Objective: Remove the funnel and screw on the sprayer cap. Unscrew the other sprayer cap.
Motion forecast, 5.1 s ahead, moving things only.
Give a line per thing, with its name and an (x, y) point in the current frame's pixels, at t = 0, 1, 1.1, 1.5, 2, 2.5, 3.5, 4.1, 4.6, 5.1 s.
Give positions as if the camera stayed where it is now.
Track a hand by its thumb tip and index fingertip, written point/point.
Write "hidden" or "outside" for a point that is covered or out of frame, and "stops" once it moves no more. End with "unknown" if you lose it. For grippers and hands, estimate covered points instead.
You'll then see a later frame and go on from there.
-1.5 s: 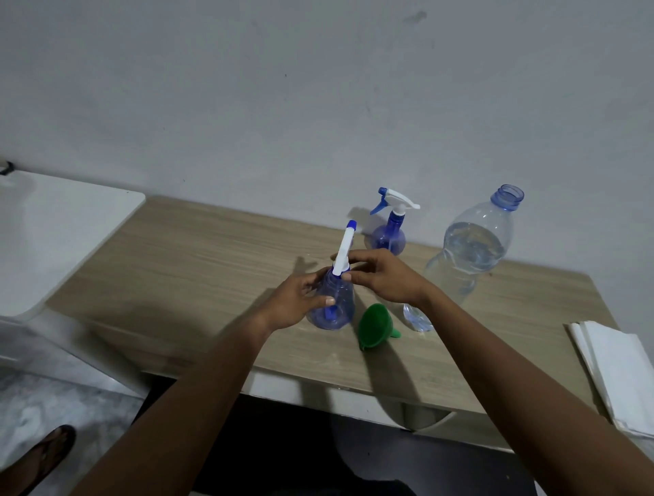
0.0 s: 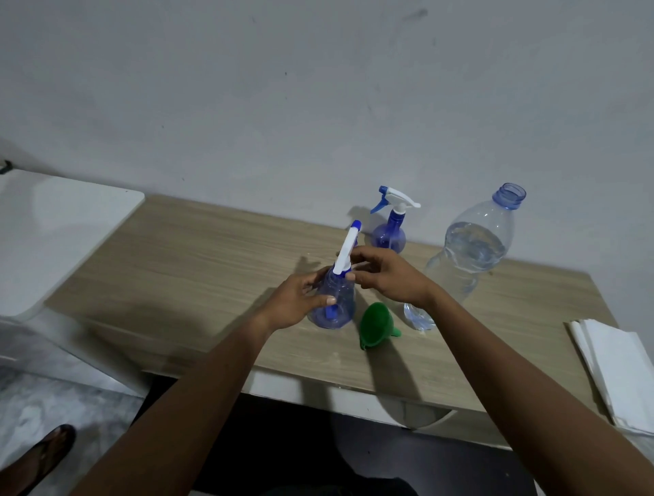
tall blue spray bottle: (334, 297) (330, 313) (323, 328) (310, 366) (309, 372) (308, 368) (347, 225) (350, 217) stops
round blue spray bottle: (388, 236) (388, 236) (388, 236) (388, 236) (388, 236) (388, 236) (383, 227) (384, 233) (340, 282) (326, 326)
white sprayer cap with light blue trigger: (396, 199) (396, 199) (396, 199) (396, 199) (396, 199) (396, 199) (396, 198) (397, 206) (342, 238) (325, 283)
left hand: (331, 302)/(335, 270) (330, 320)/(330, 291) (326, 328)/(328, 305) (316, 345)/(312, 343) (318, 351)/(311, 350) (316, 347)/(310, 345) (358, 232)/(346, 221) (367, 222)/(345, 210) (329, 282)/(331, 261) (317, 322)/(322, 305)
right hand: (350, 276)/(340, 263) (326, 287)/(341, 249) (322, 288)/(332, 260) (312, 304)/(313, 305) (311, 309)/(314, 315) (311, 307)/(313, 312) (394, 218)/(407, 215) (393, 220)/(402, 216) (336, 261)/(349, 250) (321, 306)/(326, 294)

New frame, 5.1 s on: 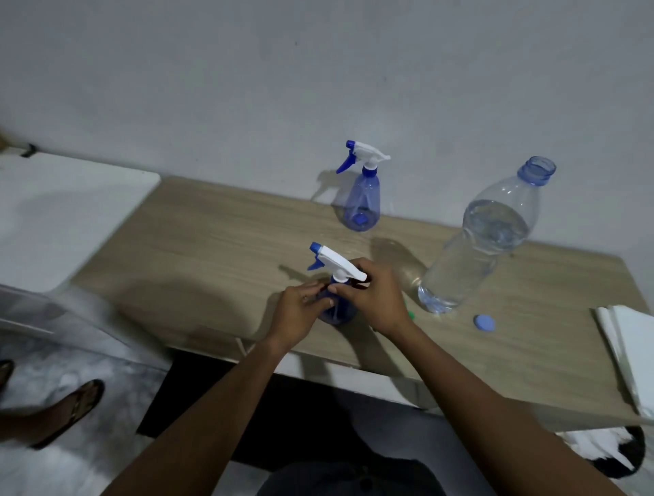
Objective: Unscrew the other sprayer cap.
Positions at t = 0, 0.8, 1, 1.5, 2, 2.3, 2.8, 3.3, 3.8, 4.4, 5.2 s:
white sprayer cap with light blue trigger: (336, 264) (335, 265) (335, 265) (339, 262) (339, 262) (339, 260) (338, 262) (337, 260) (337, 262) (339, 259) (382, 174)
right hand: (332, 288)/(337, 275) (332, 291)/(336, 278) (330, 288)/(342, 280) (335, 293)/(335, 275) (345, 290)/(335, 274) (331, 295)/(338, 277) (345, 291)/(336, 276) (327, 288)/(342, 277) (347, 290)/(334, 274) (344, 288)/(336, 278) (374, 214)/(371, 192)

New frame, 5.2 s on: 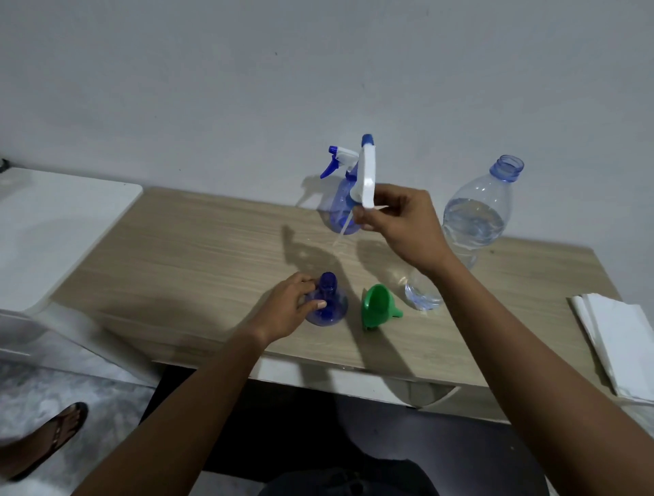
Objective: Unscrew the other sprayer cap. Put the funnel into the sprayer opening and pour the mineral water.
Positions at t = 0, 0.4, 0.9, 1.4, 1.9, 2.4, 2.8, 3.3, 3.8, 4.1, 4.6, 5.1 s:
round blue spray bottle: (327, 304) (327, 303) (328, 302) (332, 299) (336, 299) (369, 308) (375, 313) (379, 311) (385, 306) (386, 307) (403, 306) (405, 307)
white sprayer cap with light blue trigger: (365, 176) (346, 245) (342, 260) stops
green plastic funnel: (379, 307) (379, 307) (379, 307) (382, 299) (388, 295) (402, 253) (391, 270) (396, 267) stops
large clear water bottle: (469, 233) (469, 233) (469, 233) (469, 233) (469, 233) (469, 233) (469, 233) (469, 233) (461, 235) (461, 235) (520, 264) (533, 296)
left hand: (321, 302)/(322, 295) (323, 304)/(322, 291) (320, 304)/(322, 291) (326, 300)/(328, 286) (334, 301)/(335, 290) (366, 306)/(366, 302) (368, 307)/(370, 292) (367, 304)/(374, 290) (379, 304)/(379, 292) (383, 306)/(374, 291) (396, 303)/(402, 291) (400, 307)/(403, 294)
right hand: (359, 214)/(354, 193) (358, 261)/(357, 257) (354, 277)/(356, 271) (359, 292)/(374, 265) (369, 318)/(394, 268) (398, 279)/(411, 242) (389, 297)/(401, 255) (403, 298)/(422, 255) (430, 249)/(494, 205) (443, 239)/(491, 206) (503, 260)/(539, 211) (516, 291)/(532, 241)

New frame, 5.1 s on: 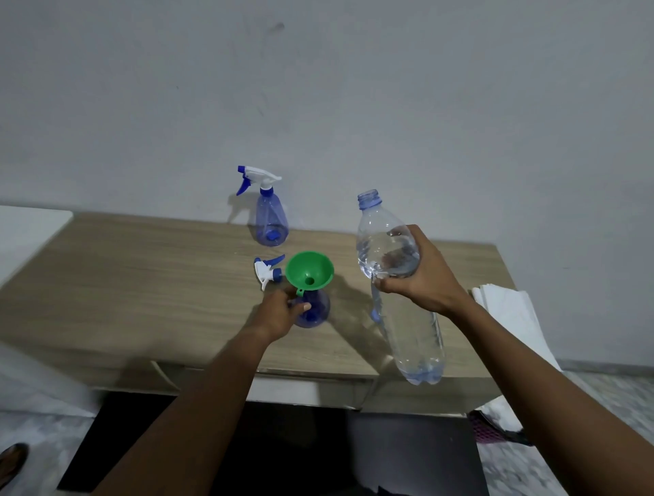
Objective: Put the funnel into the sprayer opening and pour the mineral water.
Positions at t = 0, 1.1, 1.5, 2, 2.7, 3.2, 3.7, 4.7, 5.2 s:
large clear water bottle: (399, 286) (413, 323) (414, 325) (413, 325) (415, 326) (414, 325) (411, 323) (367, 226) (367, 224)
right hand: (377, 282)/(388, 238) (383, 317)/(370, 283) (383, 320)/(369, 289) (384, 322)/(371, 292) (383, 322)/(374, 295) (382, 320)/(370, 291) (382, 319)/(367, 288) (347, 229)/(382, 196) (356, 259)/(384, 232)

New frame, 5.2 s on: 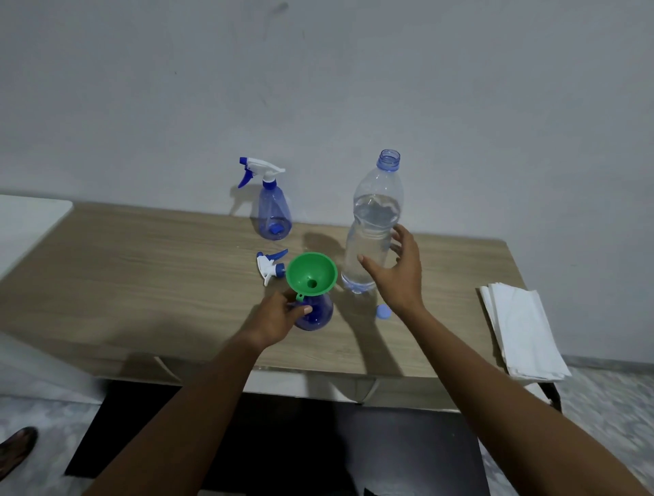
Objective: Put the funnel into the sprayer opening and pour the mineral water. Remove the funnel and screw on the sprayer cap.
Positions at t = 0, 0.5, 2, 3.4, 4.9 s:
round blue spray bottle: (315, 311) (306, 332) (286, 309) (268, 302) (284, 304)
white sprayer cap with light blue trigger: (269, 267) (269, 267) (269, 267) (258, 202) (276, 256)
green plastic funnel: (312, 275) (305, 293) (330, 301) (315, 306) (315, 306)
left hand: (313, 308)/(312, 285) (304, 325)/(305, 311) (282, 312)/(283, 300) (263, 303)/(268, 295) (278, 301)/(282, 294)
right hand: (361, 257)/(391, 229) (313, 326)/(312, 277) (328, 315)/(351, 280) (266, 227)/(265, 217) (282, 282)/(278, 268)

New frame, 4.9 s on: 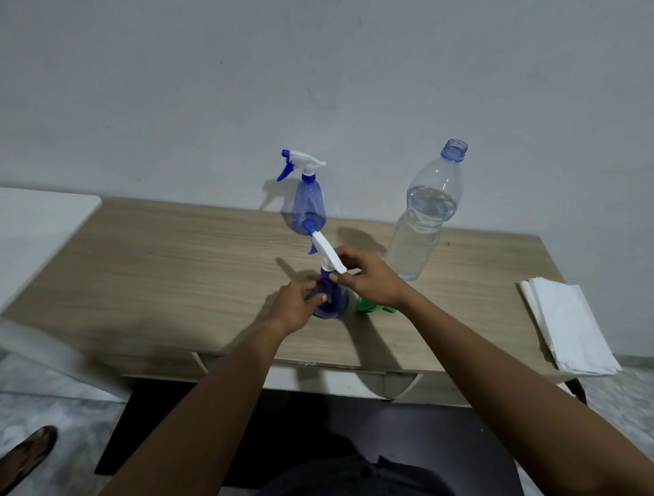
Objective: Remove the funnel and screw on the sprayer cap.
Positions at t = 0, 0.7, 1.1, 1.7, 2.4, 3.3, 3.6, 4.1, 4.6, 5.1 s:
right hand: (333, 277)/(327, 263) (338, 264)/(329, 251) (334, 282)/(330, 262) (335, 278)/(330, 262) (340, 279)/(326, 267) (339, 289)/(337, 269) (338, 278)/(328, 270) (330, 292)/(340, 271) (332, 280)/(333, 272) (334, 281)/(328, 273)

